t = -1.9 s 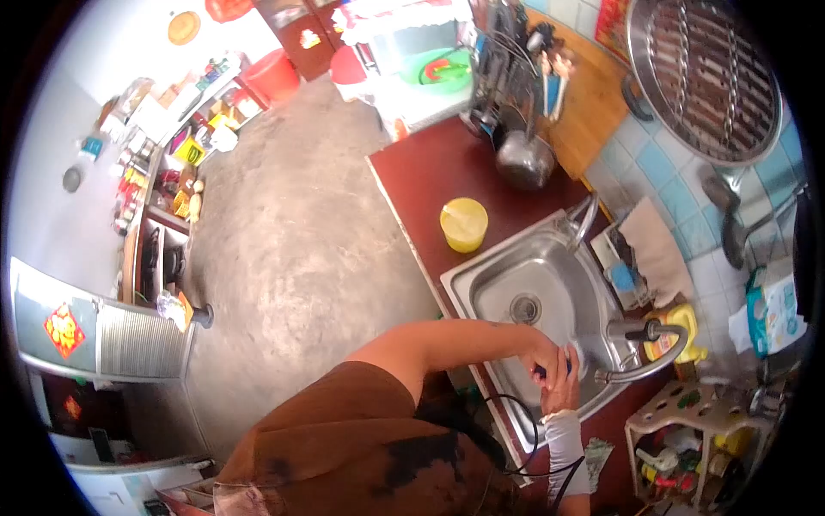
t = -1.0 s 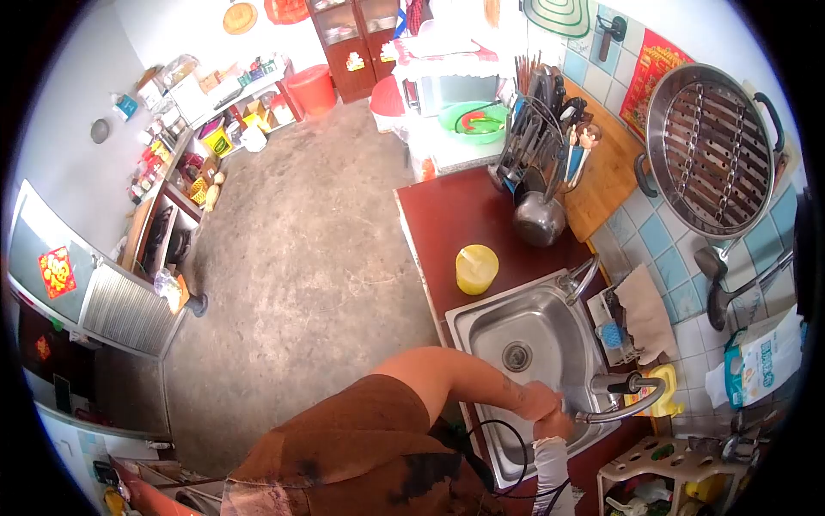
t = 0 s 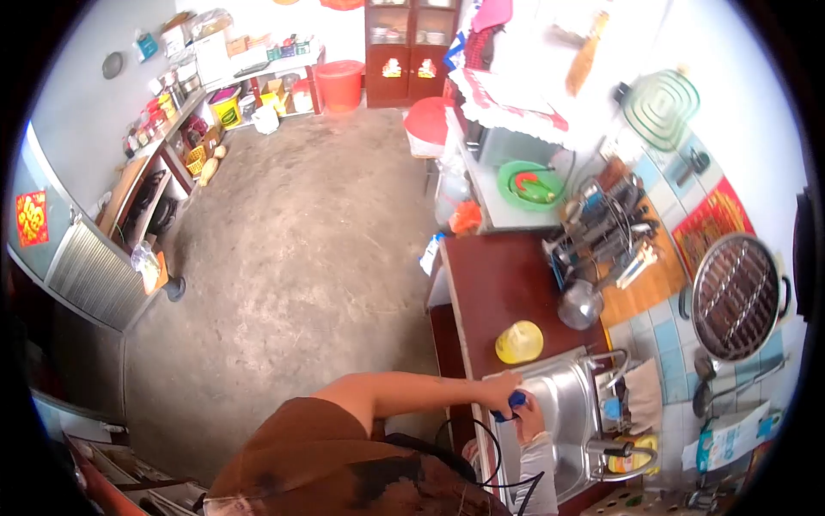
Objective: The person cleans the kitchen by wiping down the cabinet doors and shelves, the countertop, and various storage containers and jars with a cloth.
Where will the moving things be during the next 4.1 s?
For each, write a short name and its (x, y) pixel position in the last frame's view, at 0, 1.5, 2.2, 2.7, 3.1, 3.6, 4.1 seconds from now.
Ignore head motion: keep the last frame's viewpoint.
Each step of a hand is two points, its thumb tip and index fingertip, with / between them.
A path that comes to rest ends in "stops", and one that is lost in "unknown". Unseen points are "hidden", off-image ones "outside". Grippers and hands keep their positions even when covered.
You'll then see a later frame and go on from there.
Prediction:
blue cleaning cloth: (513, 404) (332, 145) (318, 80) (334, 53) (346, 28) (364, 16) outside
left hand: (510, 410)/(520, 379) (314, 141)/(312, 145) (320, 75)/(320, 77) (340, 51)/(339, 49) (349, 27)/(348, 27) (367, 21)/(367, 22) outside
right hand: (514, 403)/(517, 388) (336, 129)/(339, 131) (321, 72)/(321, 77) (357, 60)/(355, 64) (374, 43)/(371, 46) (392, 33)/(391, 36) (403, 20)/(401, 22)

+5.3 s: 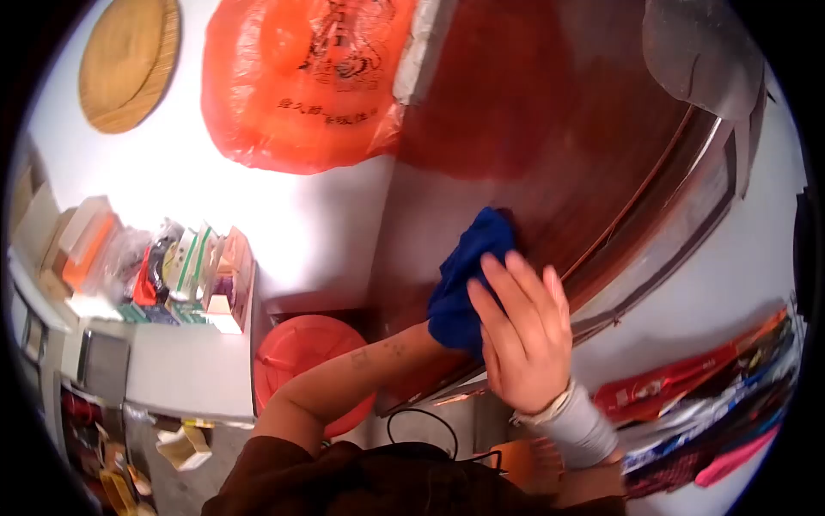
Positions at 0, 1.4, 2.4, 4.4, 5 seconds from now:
blue cleaning cloth: (467, 277) (480, 310) (438, 247) (403, 341) (385, 372)
left hand: (510, 317)/(523, 279) (473, 301)/(484, 288) (443, 252)/(441, 238) (393, 322)/(407, 315) (378, 355)/(384, 351)
right hand: (498, 326)/(484, 285) (486, 255)/(482, 206) (443, 308)/(437, 274) (465, 304)/(465, 287) (462, 308)/(489, 288)

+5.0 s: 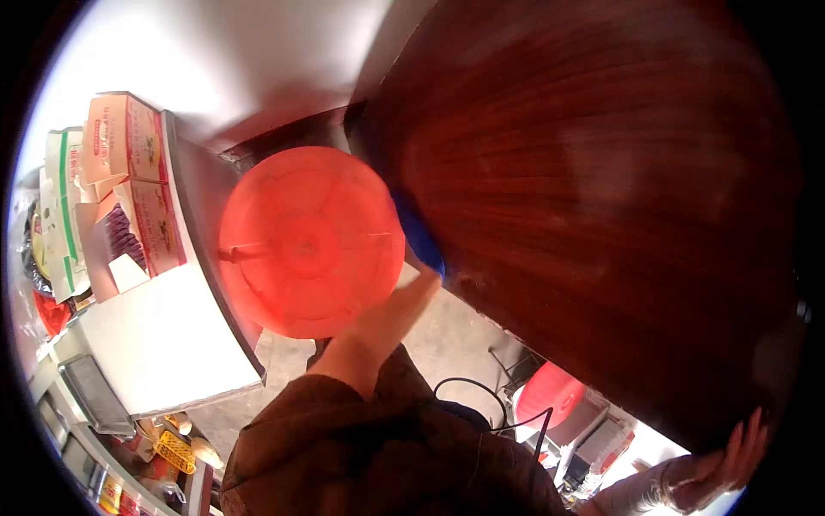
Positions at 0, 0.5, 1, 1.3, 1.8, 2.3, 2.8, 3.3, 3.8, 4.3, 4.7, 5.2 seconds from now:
blue cleaning cloth: (419, 235) (535, 88) (784, 271) hidden hidden (566, 428) (443, 302) (429, 277) (419, 259) (433, 169) (557, 358) (624, 415)
left hand: (408, 209)/(412, 195) (520, 84)/(533, 52) unknown
right hand: (717, 460)/(747, 415) (728, 437)/(745, 412) unknown

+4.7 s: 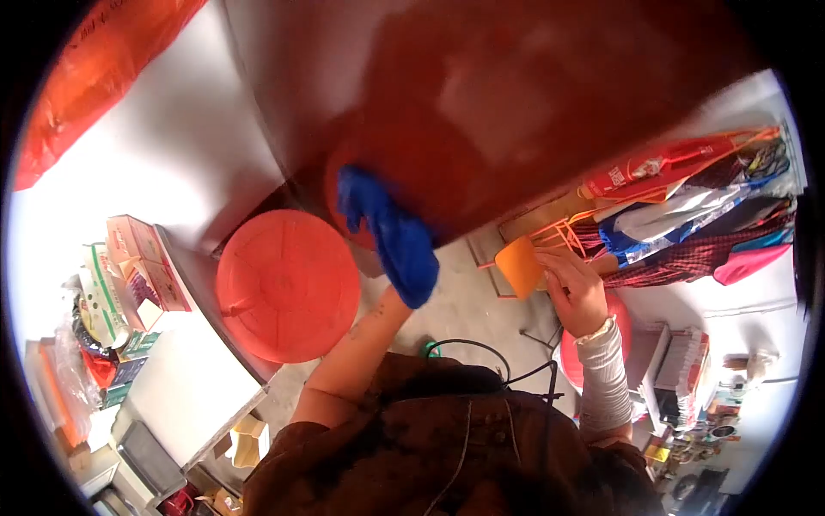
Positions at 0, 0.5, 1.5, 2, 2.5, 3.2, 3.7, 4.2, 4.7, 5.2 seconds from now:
blue cleaning cloth: (393, 235) (458, 236) (599, 103) (629, 70) (722, 31) hidden hidden (546, 179) (448, 230) (403, 253)
left hand: (404, 214)/(386, 177) (470, 192)/(434, 163) (618, 98)/(610, 94) (620, 59)/(637, 32) unknown
right hand: (551, 271)/(545, 255) (623, 297)/(622, 290) (649, 154)/(645, 146) (658, 155)/(655, 148) (664, 158)/(662, 152) (653, 162)/(650, 157) (639, 147)/(631, 145) (625, 160)/(617, 157) (611, 180)/(606, 176) (513, 222)/(504, 222)

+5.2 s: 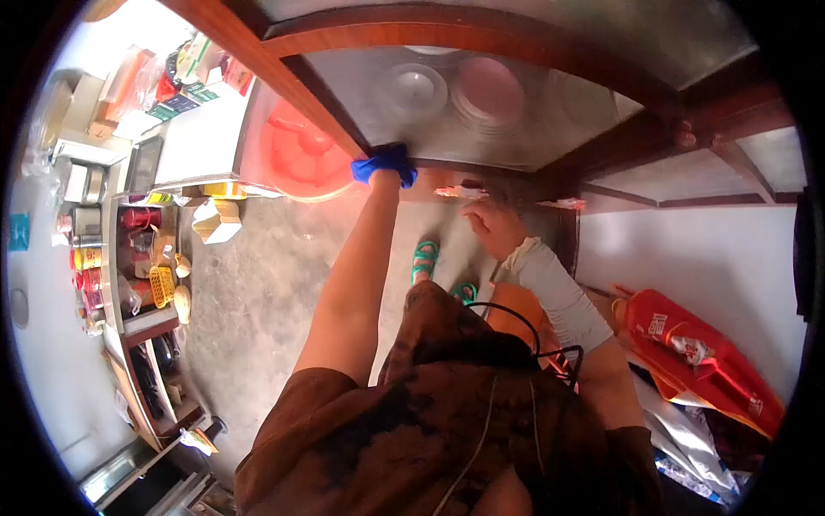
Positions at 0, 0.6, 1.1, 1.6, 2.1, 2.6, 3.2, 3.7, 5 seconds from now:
blue cleaning cloth: (385, 166) (501, 178) (503, 174) (600, 138) (669, 204) (708, 285) hidden (694, 320) (610, 317)
wood-framed mesh cabinet door: (722, 157) (722, 157) (722, 157) (722, 157) (746, 161) (787, 202) (769, 213) hidden (789, 315)
left hand: (394, 147)/(390, 148) (511, 182)/(509, 170) (512, 161)/(508, 160) (591, 153)/(606, 123) (684, 228)/(696, 190) (734, 285)/(746, 255) unknown
right hand: (472, 213)/(465, 205) (540, 221)/(537, 205) (603, 171)/(618, 147) (700, 159)/(700, 146) (735, 185)/(720, 180) (750, 259)/(729, 227) (743, 269)/(727, 256) unknown

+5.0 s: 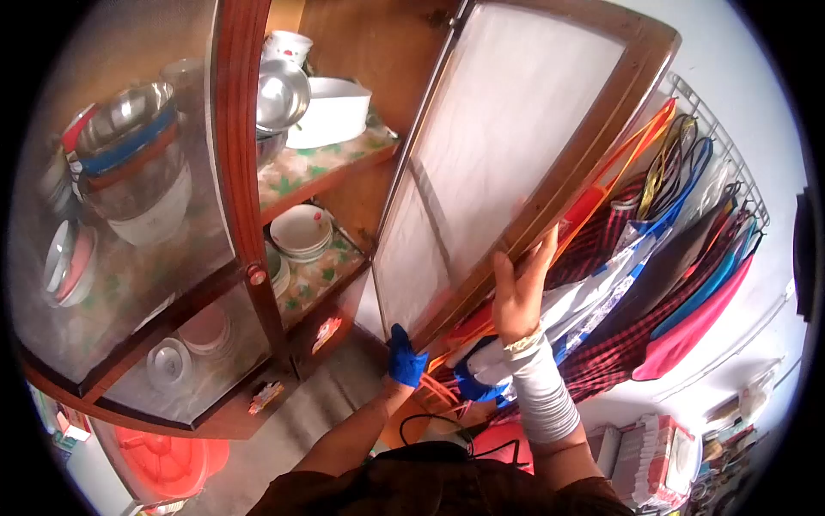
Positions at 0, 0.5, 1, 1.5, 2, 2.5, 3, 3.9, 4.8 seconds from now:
blue cleaning cloth: (406, 359) (398, 366) (389, 345) (197, 59) (247, 81) (254, 224) (257, 300) (333, 413) (325, 496)
wood-framed mesh cabinet door: (496, 174) (479, 211) (484, 214) (480, 203) (488, 191) (484, 246) (477, 248) (477, 247) (459, 253)
wood-framed mesh cabinet door: (148, 219) (148, 219) (148, 219) (148, 219) (148, 219) (148, 219) (102, 266) (116, 369) hidden
left hand: (429, 325)/(408, 308) (416, 368)/(400, 360) (405, 344)/(399, 323) (267, 45)/outside (249, 26)/(270, 1) (245, 202)/(261, 188) (274, 322)/(277, 300) (338, 421)/(329, 414) (311, 503)/(309, 504)
right hand: (503, 253)/(553, 209) (503, 256)/(544, 214) (508, 255)/(548, 217) (502, 261)/(538, 220) (510, 259)/(545, 224) (523, 255)/(552, 225) (524, 256)/(556, 229) (510, 261)/(549, 227) (330, 387)/(314, 379)

